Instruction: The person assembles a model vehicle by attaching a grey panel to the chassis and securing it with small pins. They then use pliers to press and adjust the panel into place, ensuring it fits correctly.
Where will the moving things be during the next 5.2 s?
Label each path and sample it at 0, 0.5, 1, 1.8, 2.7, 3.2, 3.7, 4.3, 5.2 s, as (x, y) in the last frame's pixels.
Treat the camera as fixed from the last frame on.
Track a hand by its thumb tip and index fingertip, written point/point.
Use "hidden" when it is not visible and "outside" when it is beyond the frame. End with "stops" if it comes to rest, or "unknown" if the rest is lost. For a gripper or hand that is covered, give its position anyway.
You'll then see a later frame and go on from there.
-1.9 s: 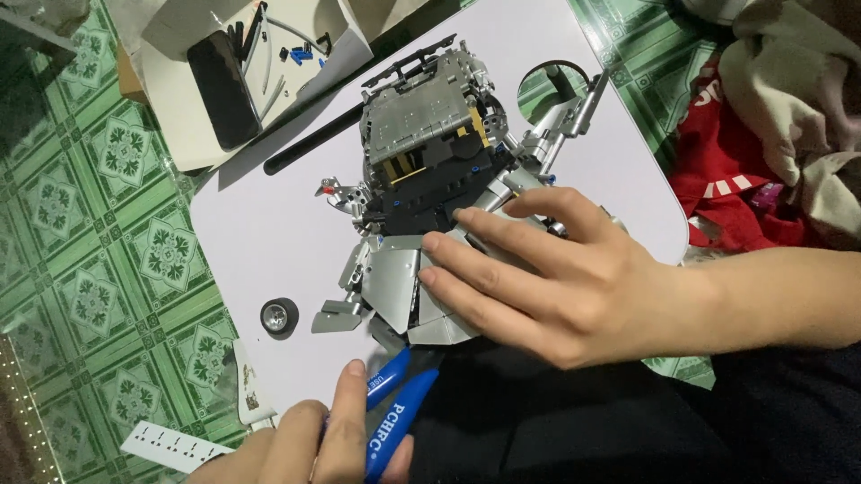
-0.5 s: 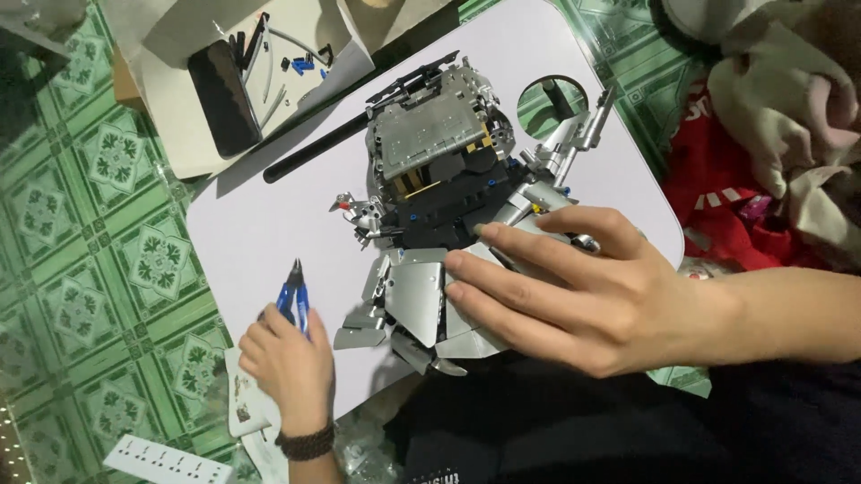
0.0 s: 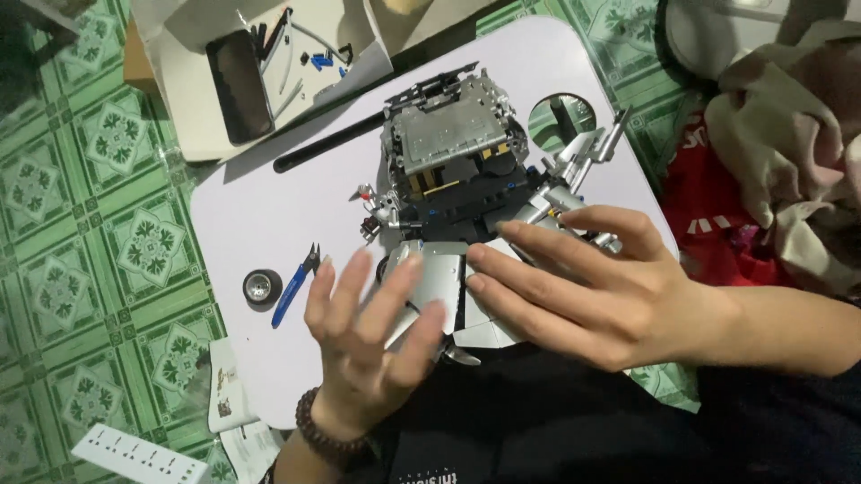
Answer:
silver and black model vehicle: (464, 208) (473, 204) (469, 200) (475, 197) (471, 191) (471, 191) (476, 199) (476, 214) (458, 218)
left hand: (443, 294)/(437, 312) (469, 291)/(480, 284) (468, 280)/(485, 279) (485, 291)/(494, 284) (487, 291)/(500, 285) (488, 298)/(498, 289) (474, 319)/(487, 316) (471, 315)/(481, 311) (476, 327)/(483, 320)
right hand: (489, 284)/(473, 276) (503, 272)/(487, 267) (510, 256)/(490, 254) (513, 264)/(510, 266) (523, 259)/(514, 263) (522, 255)/(511, 258) (525, 253)/(506, 258) (533, 249)/(515, 255) (554, 351)/(548, 344)

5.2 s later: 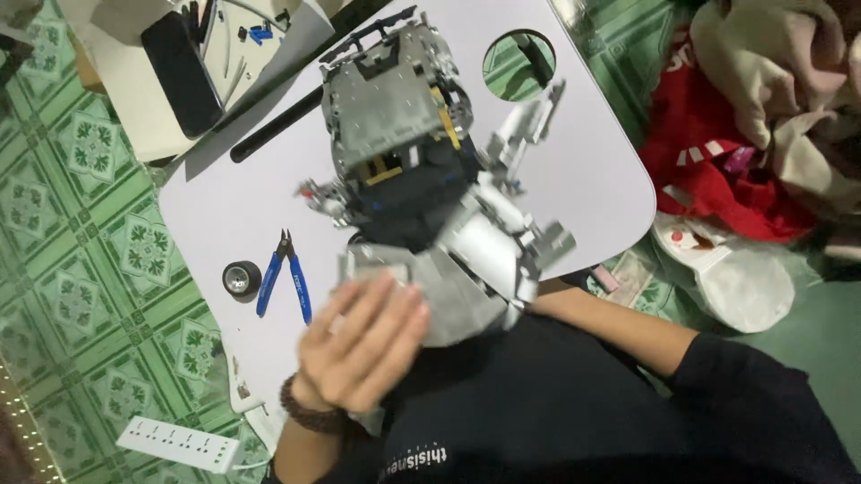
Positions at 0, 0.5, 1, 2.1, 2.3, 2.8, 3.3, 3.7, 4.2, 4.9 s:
left hand: (422, 310)/(424, 307) (425, 301)/(422, 303) (431, 297)/(430, 287) (416, 322)/(383, 259) (419, 311)/(384, 262) (428, 290)/(419, 262) (412, 266)/(414, 238) (412, 261)/(414, 239) (416, 253)/(409, 235) (417, 264)/(417, 253)
right hand: (531, 290)/(525, 283) (544, 311)/(536, 302) (521, 274)/(512, 264) (434, 245)/(423, 230) (442, 242)/(432, 234) (436, 257)/(426, 257) (439, 233)/(434, 230) (434, 232)/(435, 220) (442, 250)/(429, 236) (449, 258)/(434, 257)

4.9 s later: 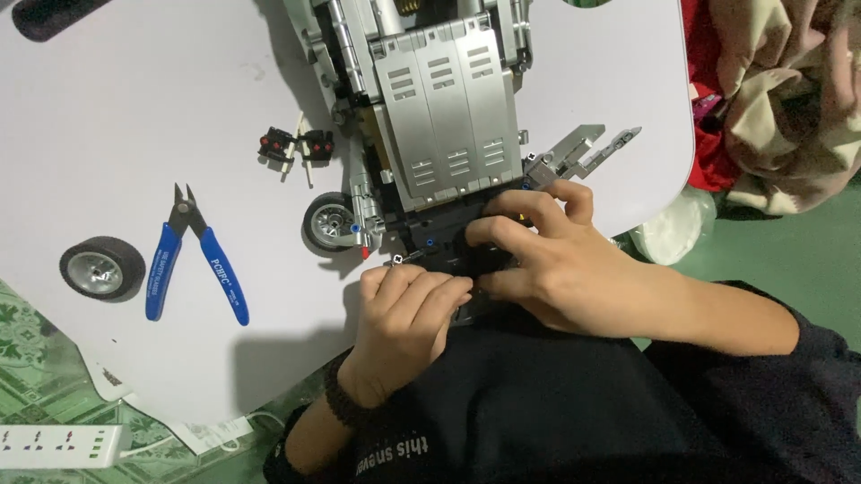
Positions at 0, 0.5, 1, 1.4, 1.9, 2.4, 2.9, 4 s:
left hand: (461, 290)/(467, 280) (462, 292)/(465, 283) (461, 292)/(462, 284) (463, 289)/(461, 284) (402, 302)/(399, 340) (340, 305)/(343, 287) (492, 308)/(484, 304) (471, 286)/(473, 292)
right hand: (512, 291)/(488, 285) (507, 287)/(501, 285) (501, 286)/(484, 276) (507, 285)/(481, 271) (517, 298)/(498, 267) (516, 288)/(504, 271) (532, 272)/(530, 260) (508, 285)/(495, 267)

